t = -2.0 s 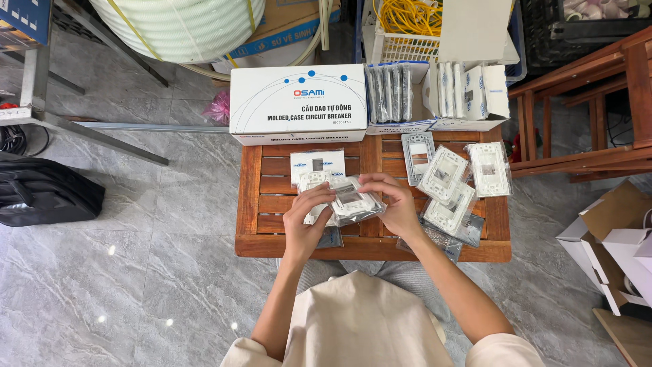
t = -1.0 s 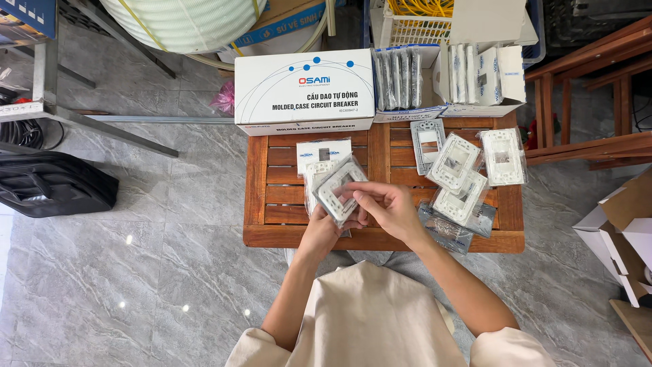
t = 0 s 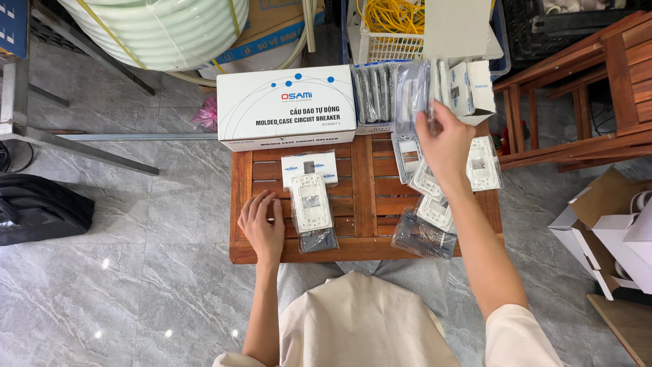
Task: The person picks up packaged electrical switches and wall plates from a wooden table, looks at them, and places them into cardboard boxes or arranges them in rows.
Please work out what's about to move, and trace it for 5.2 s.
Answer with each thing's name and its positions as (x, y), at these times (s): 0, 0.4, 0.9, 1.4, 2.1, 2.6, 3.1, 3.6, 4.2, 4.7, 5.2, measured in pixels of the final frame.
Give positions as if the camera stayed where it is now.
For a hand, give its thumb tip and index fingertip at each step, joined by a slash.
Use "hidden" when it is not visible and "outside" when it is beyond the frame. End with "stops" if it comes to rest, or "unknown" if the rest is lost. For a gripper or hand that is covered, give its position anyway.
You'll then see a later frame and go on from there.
bagged grey and white wall plate: (412, 97) (413, 73) (405, 77) (401, 84) (399, 87) (407, 90) stops
right hand: (417, 113)/(425, 101) (415, 87)/(422, 74) (403, 93)/(406, 78) (403, 109)/(400, 92) (393, 108)/(398, 90) (382, 136)/(386, 129) (417, 169)/(422, 162) (398, 130)/(415, 121) (399, 111)/(404, 108) (392, 114)/(404, 107) (392, 121)/(414, 107)

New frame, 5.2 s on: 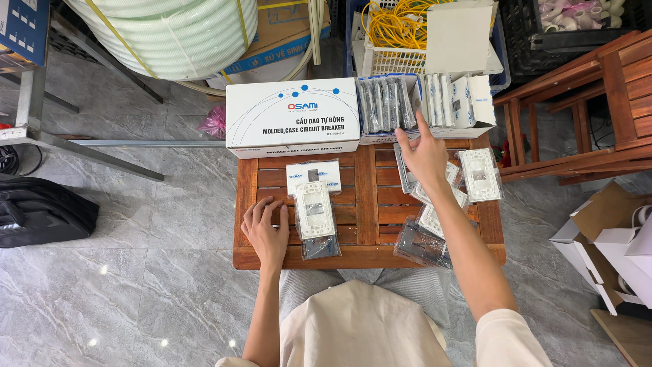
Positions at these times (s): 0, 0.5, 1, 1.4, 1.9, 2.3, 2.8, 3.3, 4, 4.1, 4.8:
bagged grey and white wall plate: (423, 246) (423, 246) (421, 244) (400, 238) (384, 229) (377, 225) (363, 203) (373, 193) (360, 184) (359, 182) (357, 175)
bagged white wall plate: (314, 209) (314, 209) (314, 209) (314, 209) (314, 209) (314, 209) (317, 210) (359, 215) stops
white cover plate with blue logos: (313, 175) (313, 175) (313, 175) (313, 175) (313, 175) (313, 175) (313, 175) (353, 170) (348, 165) stops
bagged dark grey wall plate: (320, 243) (320, 243) (320, 243) (320, 243) (320, 243) (320, 243) (320, 243) (341, 231) stops
grey cover plate: (465, 229) (465, 229) (465, 229) (448, 237) stops
left hand: (283, 206)/(281, 204) (283, 206)/(281, 204) (285, 206)/(282, 204) (284, 206)/(281, 204) (283, 207)/(281, 204) (283, 206)/(281, 204) (305, 210)/(286, 194) (346, 206)/(337, 192) (337, 195)/(330, 183) stops
right hand: (396, 130)/(416, 118) (401, 211)/(411, 196) (400, 254)/(407, 232) (374, 243)/(384, 223) (378, 254)/(389, 213) (373, 247)/(384, 205) (358, 224)/(369, 183) (365, 213)/(381, 173) (357, 204)/(392, 167) (362, 198)/(390, 168) (380, 185)/(387, 167)

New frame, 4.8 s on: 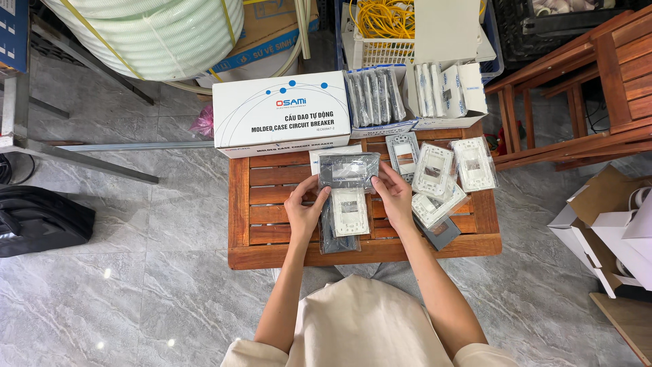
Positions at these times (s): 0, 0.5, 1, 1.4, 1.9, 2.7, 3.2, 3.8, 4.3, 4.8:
bagged grey and white wall plate: (348, 170) (348, 172) (347, 175) (348, 180) (347, 174) (348, 175) (349, 185) (345, 185) (359, 199) (364, 210)
left hand: (329, 189)/(319, 177) (324, 187)/(318, 181) (322, 188)/(316, 179) (313, 186)/(316, 174) (328, 191)/(320, 176) (330, 191)/(322, 176) (329, 192)/(319, 177) (325, 192)/(321, 181) (338, 209)/(331, 198) (338, 195)/(332, 185)
right hand: (372, 180)/(380, 161) (373, 181)/(378, 164) (377, 180)/(380, 166) (386, 180)/(375, 171) (372, 182)/(378, 161) (373, 182)/(378, 165) (363, 185)/(367, 172) (362, 190)/(367, 170) (369, 202)/(373, 182) (385, 206)/(385, 194)

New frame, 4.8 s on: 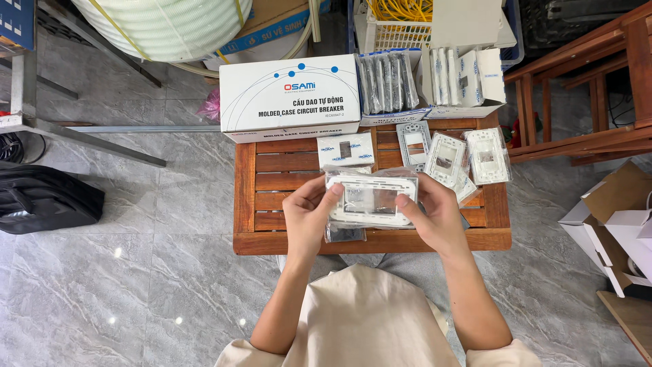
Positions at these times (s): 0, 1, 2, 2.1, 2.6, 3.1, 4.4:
bagged grey and white wall plate: (371, 200) (372, 170) (354, 212) (353, 214) (377, 192) (376, 209) (384, 206)
left hand: (345, 184)/(339, 174) (336, 198)/(325, 180) (354, 196)/(325, 160) (354, 200)/(326, 161) (354, 204)/(339, 181) (384, 238)/(368, 208) (354, 220)/(350, 214)
right hand: (393, 196)/(393, 185) (385, 201)/(404, 172) (385, 230)/(384, 238) (387, 230)/(383, 240) (390, 205)/(399, 198) (378, 210)/(378, 175) (408, 209)/(405, 176)

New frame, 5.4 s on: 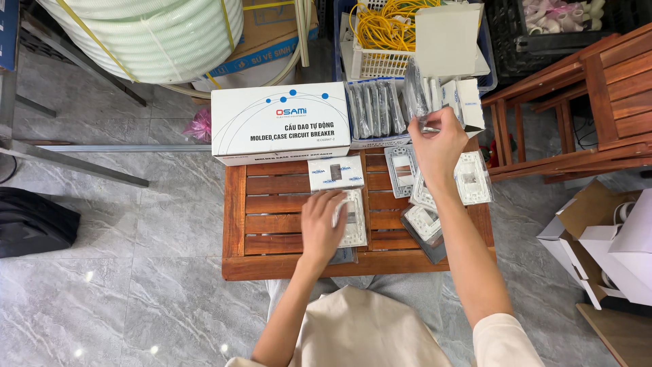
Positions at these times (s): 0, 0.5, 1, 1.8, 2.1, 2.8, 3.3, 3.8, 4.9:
bagged grey and white wall plate: (416, 94) (429, 96) (421, 86) (403, 99) (401, 102) (405, 104) (408, 109) stops
bagged white wall plate: (472, 177) (472, 177) (472, 177) (472, 177) (472, 177) (472, 177) (468, 177) (476, 178) (372, 199)
left hand: (344, 205)/(347, 193) (400, 152)/(412, 127) (397, 153)/(406, 131) (379, 146)/(387, 123) (376, 140)/(386, 121) (376, 141)/(383, 121) (377, 141)/(383, 122) (380, 143)/(384, 119) (357, 189)/(346, 175)
right hand: (416, 120)/(430, 121) (430, 126)/(443, 125) (422, 110)/(450, 89) (394, 124)/(401, 106) (399, 133)/(404, 107) (393, 138)/(395, 116) (475, 166)/(487, 156) (481, 173)/(494, 170) (402, 193)/(400, 192)

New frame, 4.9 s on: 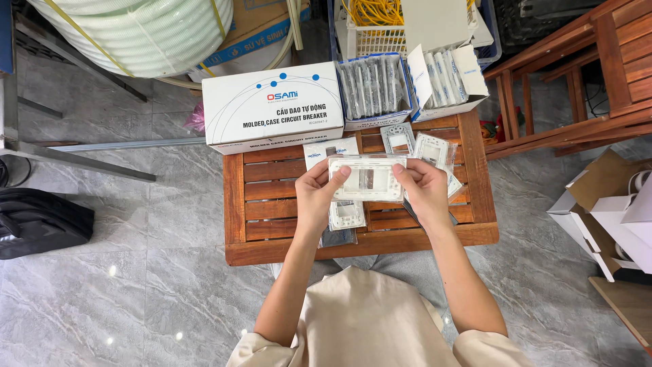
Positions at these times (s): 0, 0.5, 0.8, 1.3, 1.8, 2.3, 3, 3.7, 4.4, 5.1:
bagged white wall plate: (367, 178) (366, 183) (365, 191) (364, 195) (363, 192) (367, 188) (381, 179) (374, 169) (376, 166) (386, 185)
left hand: (350, 168)/(340, 155) (344, 169)/(336, 155) (341, 173)/(336, 159) (339, 176)/(333, 161) (337, 181)/(328, 163) (338, 186)/(331, 159) (342, 200)/(332, 157) (318, 196)/(314, 152) (327, 190)/(317, 157) (360, 208)/(356, 192)
right hand: (398, 171)/(397, 169) (397, 184)/(394, 166) (400, 195)/(396, 176) (401, 201)/(397, 182) (409, 188)/(399, 171) (413, 176)/(404, 162) (431, 170)/(422, 154) (439, 184)/(410, 146) (440, 161)/(405, 148) (402, 157)/(365, 159)

